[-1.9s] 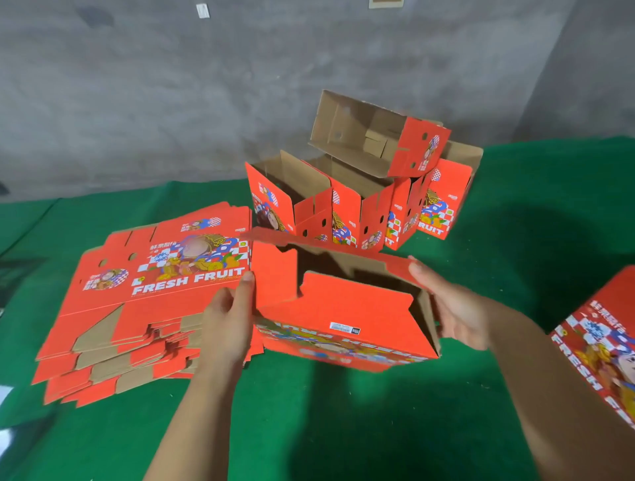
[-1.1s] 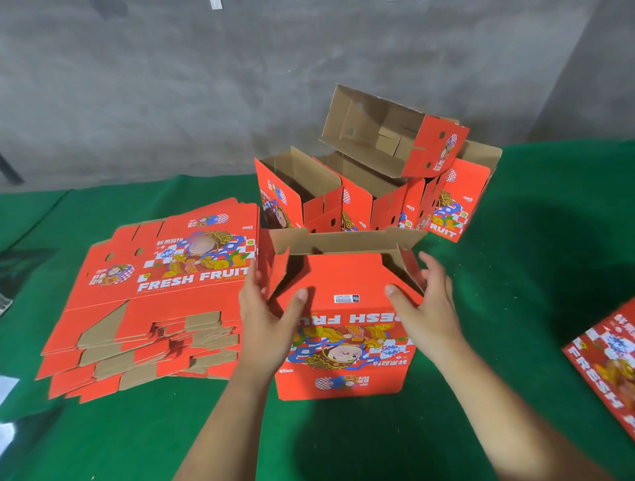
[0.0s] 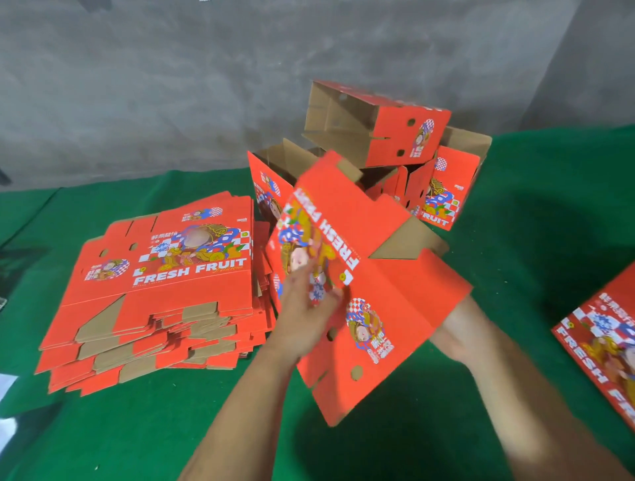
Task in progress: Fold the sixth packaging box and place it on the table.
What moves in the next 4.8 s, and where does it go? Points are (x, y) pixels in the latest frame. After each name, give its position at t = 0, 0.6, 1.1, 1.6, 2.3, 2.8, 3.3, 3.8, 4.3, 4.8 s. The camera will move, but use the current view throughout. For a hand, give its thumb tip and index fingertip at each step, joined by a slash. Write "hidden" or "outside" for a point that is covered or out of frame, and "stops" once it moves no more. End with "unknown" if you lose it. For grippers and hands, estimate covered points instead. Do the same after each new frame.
red Fresh Fruit cardboard box: (357, 288) (369, 288) (373, 314) (360, 304) (364, 302) (362, 307) (360, 299) (362, 304) (350, 305) (349, 302)
left hand: (344, 292)/(331, 259) (302, 273)/(272, 260) (330, 290)/(300, 271) (309, 294)/(294, 272) (300, 285)/(303, 262) (288, 268)/(277, 251) (282, 275)/(270, 253) (283, 290)/(259, 241) (309, 281)/(281, 244) (287, 285)/(297, 241)
right hand: (399, 266)/(385, 270) (464, 254)/(452, 255) unknown

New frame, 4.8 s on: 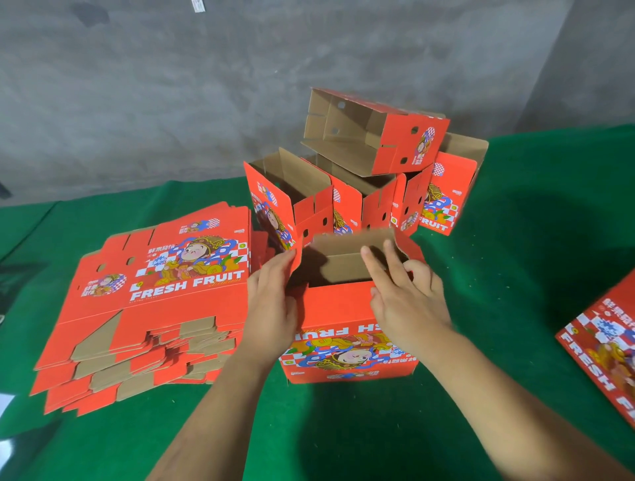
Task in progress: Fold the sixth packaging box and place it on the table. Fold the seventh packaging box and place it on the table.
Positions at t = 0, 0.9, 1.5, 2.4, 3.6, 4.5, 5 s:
red Fresh Fruit cardboard box: (347, 315) (359, 323) (364, 340) (338, 240) (300, 128) stops
red Fresh Fruit cardboard box: (157, 279) (157, 279) (157, 279) (157, 279) (157, 279) (197, 287) (300, 286)
left hand: (284, 299)/(293, 254) (314, 268)/(315, 276) (293, 281)/(285, 284) (294, 277)/(262, 242) (284, 221)/(287, 207) (249, 328)/(224, 305) (209, 336)/(168, 332)
right hand: (376, 290)/(371, 249) (413, 252)/(412, 264) (397, 264)/(416, 257) (386, 308)/(395, 257) (295, 224)/(289, 198) (264, 291)/(261, 281) (380, 312)/(372, 293)

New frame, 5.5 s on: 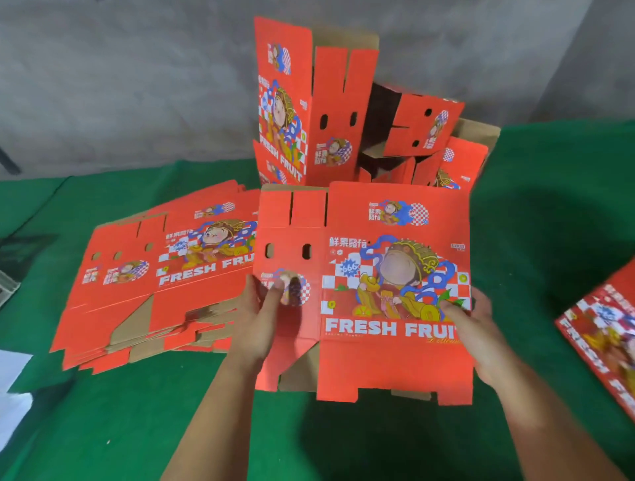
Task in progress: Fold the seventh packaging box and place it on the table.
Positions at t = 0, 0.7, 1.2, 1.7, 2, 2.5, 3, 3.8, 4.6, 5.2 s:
red Fresh Fruit cardboard box: (367, 290) (370, 287) (365, 269) (378, 253) (377, 276) (395, 297) (362, 292) (362, 301) (338, 318) (358, 306)
left hand: (283, 281)/(266, 269) (291, 271)/(310, 293) (276, 246)/(287, 258) (371, 278)/(382, 268) (362, 283)/(362, 266) (327, 250)/(304, 236) (308, 266)/(289, 245) (285, 290)/(285, 268) (279, 300)/(274, 274) (295, 284)/(262, 261)
right hand: (440, 303)/(456, 296) (458, 247)/(427, 251) (454, 217)/(439, 238) (336, 288)/(358, 245) (408, 271)/(401, 270) (495, 265)/(490, 302) (431, 226)/(465, 227) (424, 243)/(446, 244) (393, 263)/(415, 243) (436, 248)/(430, 231)

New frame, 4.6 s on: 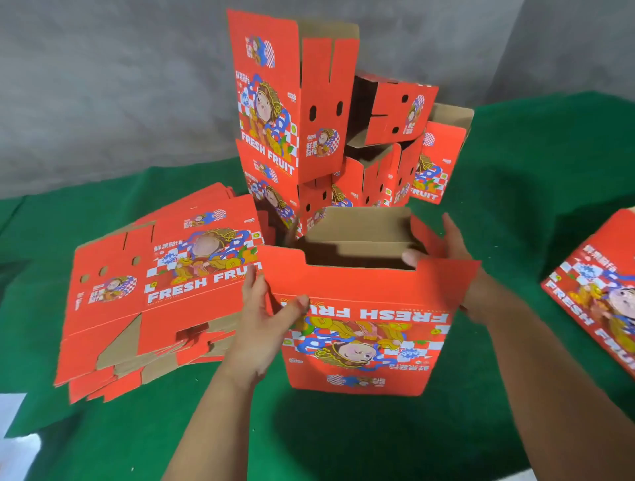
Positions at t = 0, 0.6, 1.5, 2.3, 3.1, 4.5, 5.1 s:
red Fresh Fruit cardboard box: (362, 307) (425, 284) (455, 261) (461, 253) (451, 274) (395, 188) (372, 167)
left hand: (305, 298)/(293, 273) (316, 280)/(277, 262) (298, 294)/(295, 250) (334, 245)/(305, 209) (345, 263)/(299, 241) (335, 232)/(316, 221) (330, 226)/(328, 222)
right hand: (408, 248)/(422, 227) (444, 229)/(435, 214) (417, 257)/(402, 230) (407, 261)/(394, 245) (394, 257)/(403, 225) (386, 233)/(406, 209) (339, 230)/(338, 223)

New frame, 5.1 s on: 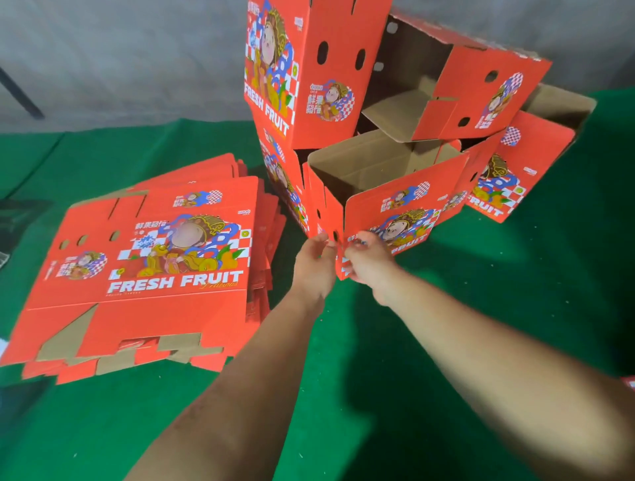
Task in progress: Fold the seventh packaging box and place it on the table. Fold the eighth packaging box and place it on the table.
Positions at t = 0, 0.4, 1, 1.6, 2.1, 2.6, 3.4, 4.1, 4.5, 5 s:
red Fresh Fruit cardboard box: (382, 203) (409, 229) stops
red Fresh Fruit cardboard box: (149, 263) (149, 263) (231, 272) (380, 322) (391, 277) (380, 279) (437, 313) (402, 335) (393, 339) (386, 351)
left hand: (333, 243)/(335, 236) (250, 299)/(223, 267) (285, 346)/(259, 303) (263, 357)/(256, 356) unknown
right hand: (346, 249)/(349, 238) (280, 286)/(271, 271) (317, 288)/(310, 264) (504, 360)/(481, 335) (493, 342)/(483, 320) (414, 362)/(443, 320) (430, 330)/(405, 319) (525, 379)/(494, 364) (509, 329)/(480, 325) (558, 320)/(504, 295)

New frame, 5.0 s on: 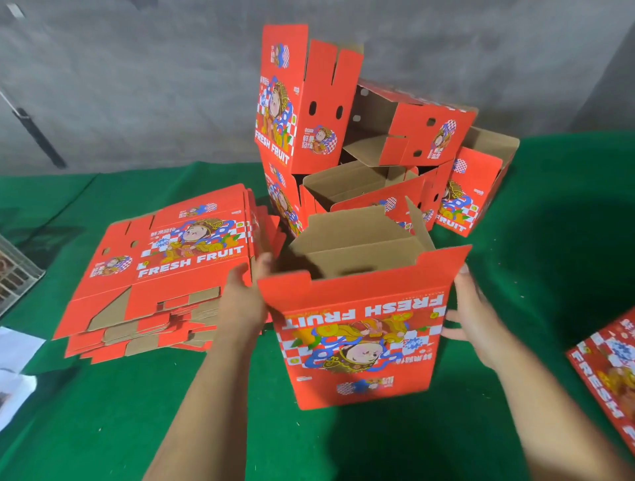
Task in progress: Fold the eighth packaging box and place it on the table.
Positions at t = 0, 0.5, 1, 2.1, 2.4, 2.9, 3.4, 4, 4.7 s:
red Fresh Fruit cardboard box: (362, 312) (348, 306) (343, 306) (339, 310) (345, 307) (343, 301) (349, 282) (364, 195) (348, 124)
left hand: (273, 259)/(265, 265) (230, 278)/(207, 260) (274, 276)/(235, 249) (301, 261)/(285, 243) (314, 269)/(286, 247) (271, 252)/(262, 255) (258, 260)/(255, 250) (281, 250)/(264, 179) (304, 194)/(304, 155)
right hand: (458, 256)/(434, 254) (441, 274)/(420, 262) (406, 284)/(426, 255) (379, 281)/(386, 273) (369, 262)/(386, 237) (384, 241)/(402, 238) (425, 241)/(427, 256) (471, 187)/(464, 165) (384, 199)/(400, 167)

